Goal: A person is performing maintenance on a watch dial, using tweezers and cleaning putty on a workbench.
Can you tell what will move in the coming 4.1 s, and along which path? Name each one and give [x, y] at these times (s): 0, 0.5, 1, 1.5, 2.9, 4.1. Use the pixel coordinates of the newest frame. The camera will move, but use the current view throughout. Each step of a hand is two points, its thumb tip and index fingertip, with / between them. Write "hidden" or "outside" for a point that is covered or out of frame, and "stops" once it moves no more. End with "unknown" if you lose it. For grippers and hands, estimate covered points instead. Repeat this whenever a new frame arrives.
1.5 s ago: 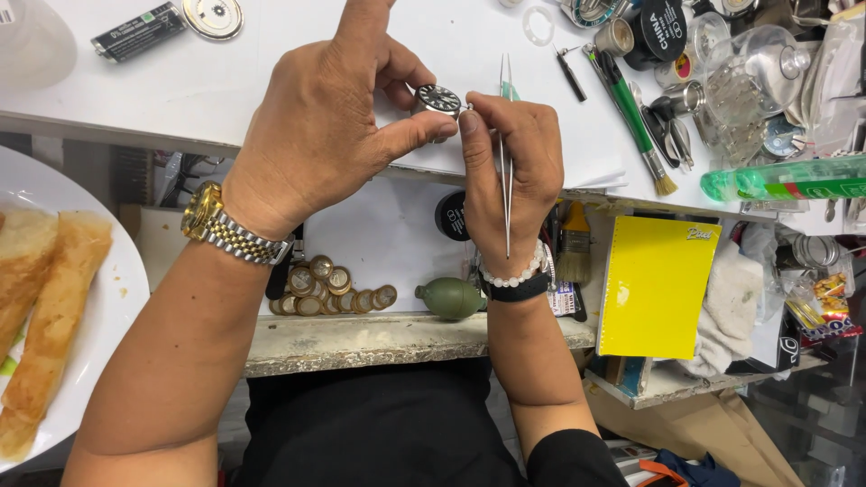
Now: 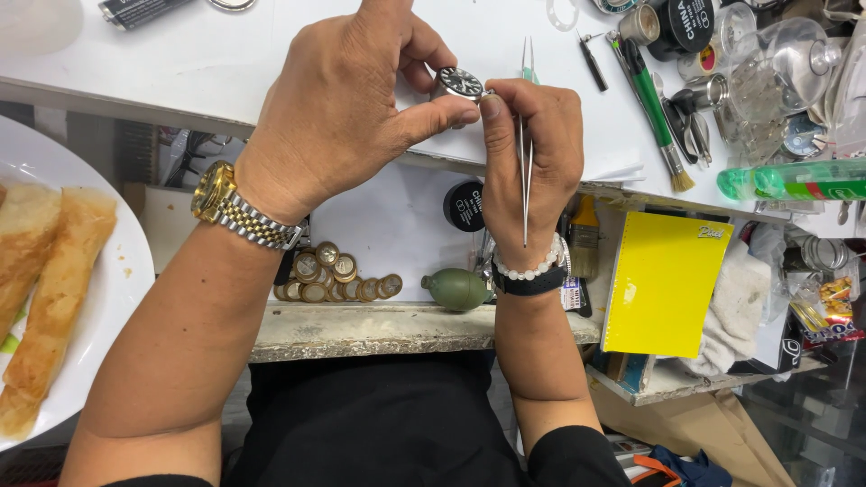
steel tweezers: [526, 145] [533, 145] [527, 152] [528, 154] [525, 147] [517, 198]
left hand: [477, 117]/[436, 34] [479, 119]/outside [458, 137]/outside [453, 143]/outside [457, 135]/outside [465, 135]/outside
right hand: [495, 99]/[493, 91] [492, 103]/[498, 87] [486, 119]/[496, 92] [487, 119]/[495, 98] [491, 110]/[501, 90] [486, 168]/[499, 140]

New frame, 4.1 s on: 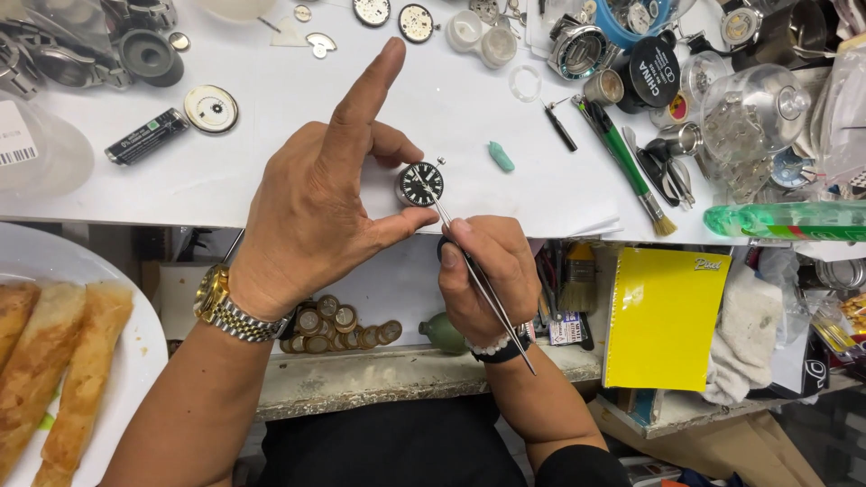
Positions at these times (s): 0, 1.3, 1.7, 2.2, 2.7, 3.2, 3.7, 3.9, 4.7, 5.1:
steel tweezers: [480, 279] [473, 278] [475, 279] [521, 265] [491, 239] [490, 235] [489, 235] [487, 235] [482, 237] [480, 230]
left hand: [435, 214]/[388, 62] [429, 207]/[393, 68] [436, 214]/[393, 67] [433, 215]/[392, 69] [425, 219]/[392, 65] [426, 219]/[393, 61] [423, 216]/[403, 69] [424, 218]/[404, 70] [415, 200]/[368, 62] [412, 191]/[388, 95]
right hand: [451, 251]/[459, 227] [444, 244]/[447, 221] [448, 250]/[456, 226] [503, 243]/[516, 207] [452, 202]/[464, 187] [449, 201]/[461, 184] [450, 199]/[459, 183] [452, 197]/[457, 183] [438, 200]/[448, 191] [440, 193]/[449, 185]

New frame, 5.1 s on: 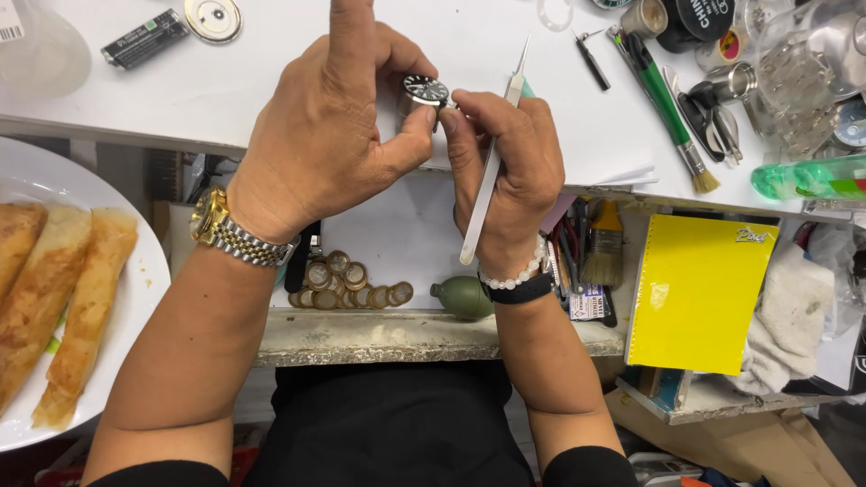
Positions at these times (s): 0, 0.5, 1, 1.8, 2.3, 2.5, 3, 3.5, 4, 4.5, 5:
left hand: [420, 112]/outside [422, 111]/outside [429, 131]/outside [433, 142]/outside [440, 136]/outside [433, 137]/outside [436, 141]/outside [433, 133]/outside [430, 134]/outside [426, 112]/outside [426, 108]/outside
right hand: [451, 112]/[461, 98] [448, 113]/[459, 98] [456, 127]/[468, 114] [453, 126]/[470, 108] [457, 125]/[469, 110] [456, 126]/[469, 109] [455, 128]/[473, 109] [458, 124]/[467, 110] [458, 122]/[467, 116] [455, 129]/[470, 102] [453, 125]/[467, 103]

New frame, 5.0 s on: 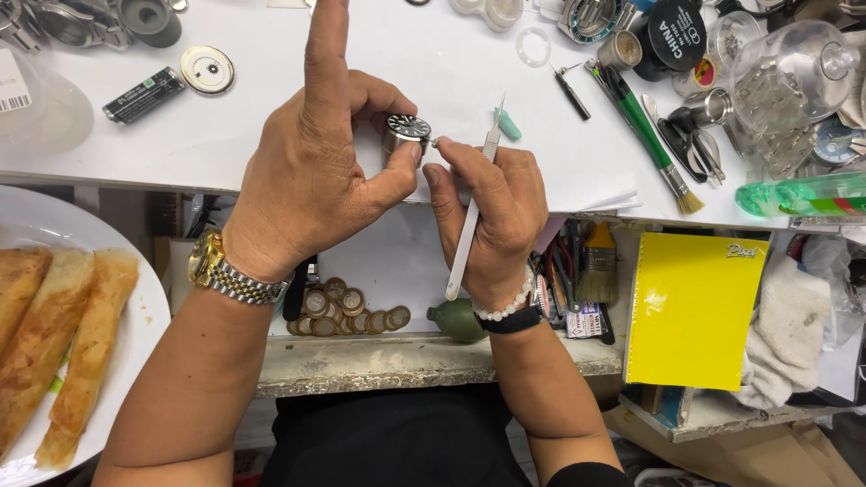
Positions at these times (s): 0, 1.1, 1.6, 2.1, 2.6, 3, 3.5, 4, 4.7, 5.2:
black watch dial with movement: [409, 129] [413, 145] [414, 151] [414, 152] [409, 143] [407, 146] [407, 153] [406, 142] [405, 128] [406, 126]
steel tweezers: [476, 200] [482, 199] [483, 201] [482, 203] [484, 197] [482, 198] [563, 221] [582, 129] [589, 142] [589, 142]
left hand: [410, 147]/[338, 3] [421, 178]/outside [420, 181]/outside [417, 176]/outside [427, 178]/outside [428, 182]/outside [426, 183]/outside [425, 178]/outside [428, 175]/outside [430, 175]/outside
right hand: [436, 163]/[447, 144] [443, 163]/[451, 148] [443, 164]/[451, 152] [444, 163]/[451, 150] [444, 162]/[458, 142] [443, 163]/[455, 141] [571, 215]/[558, 127] [581, 141]/[584, 118] [469, 127]/[470, 108] [445, 140]/[451, 123]

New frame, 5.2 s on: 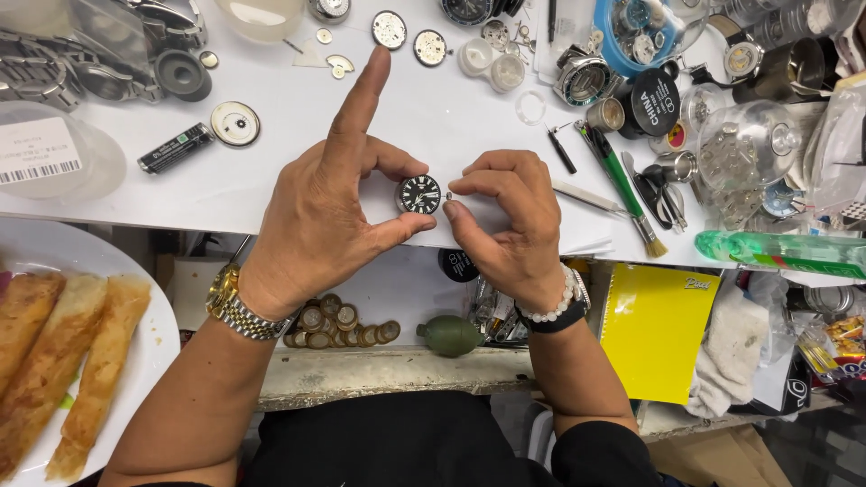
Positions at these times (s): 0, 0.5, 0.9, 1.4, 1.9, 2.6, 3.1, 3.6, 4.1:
teal cleaning putty: [492, 191] [492, 191] [492, 191] [492, 191] [492, 191] [508, 205] [512, 204] [515, 204] [524, 210]
left hand: [435, 227]/[373, 67] [431, 225]/[378, 75] [432, 225]/[382, 96] [427, 227]/[385, 94] [423, 222]/[395, 87] [404, 212]/[397, 85] [418, 211]/[390, 87] [427, 213]/[393, 88] [426, 214]/[393, 91]
right hand: [451, 198]/[458, 187] [454, 201]/[447, 192] [452, 208]/[446, 199] [449, 211]/[453, 200] [498, 187]/[507, 158] [494, 213]/[509, 173] [528, 206]/[511, 195] [505, 202]/[506, 189] [507, 200]/[510, 205]

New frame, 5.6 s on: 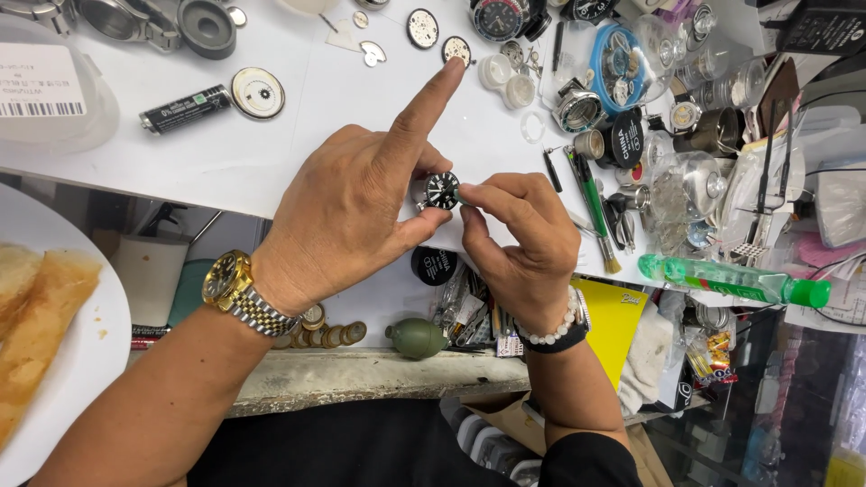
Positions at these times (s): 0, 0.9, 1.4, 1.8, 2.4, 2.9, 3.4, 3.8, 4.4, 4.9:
black watch dial with movement: [441, 191] [442, 191] [442, 191] [443, 191] [443, 191] [442, 191] [450, 188] [462, 191] [455, 196] [452, 197]
teal cleaning putty: [459, 195] [458, 195] hidden hidden hidden [508, 191] hidden hidden hidden hidden
left hand: [442, 213]/[448, 78] [441, 212]/[449, 79] [440, 212]/[450, 80] [439, 212]/[449, 80] [439, 211]/[452, 81] [445, 219]/[449, 80] [441, 211]/[464, 100] [440, 218]/[457, 75] [450, 217]/[450, 72] [450, 221]/[449, 71]
right hand: [471, 202]/[467, 188] [472, 201]/[464, 192] [468, 199]/[460, 190] [469, 200]/[460, 190] [473, 200]/[466, 190] [509, 199]/[513, 186] [487, 215]/[492, 202] [455, 225]/[482, 215] [462, 220]/[468, 216] [462, 221]/[475, 212]

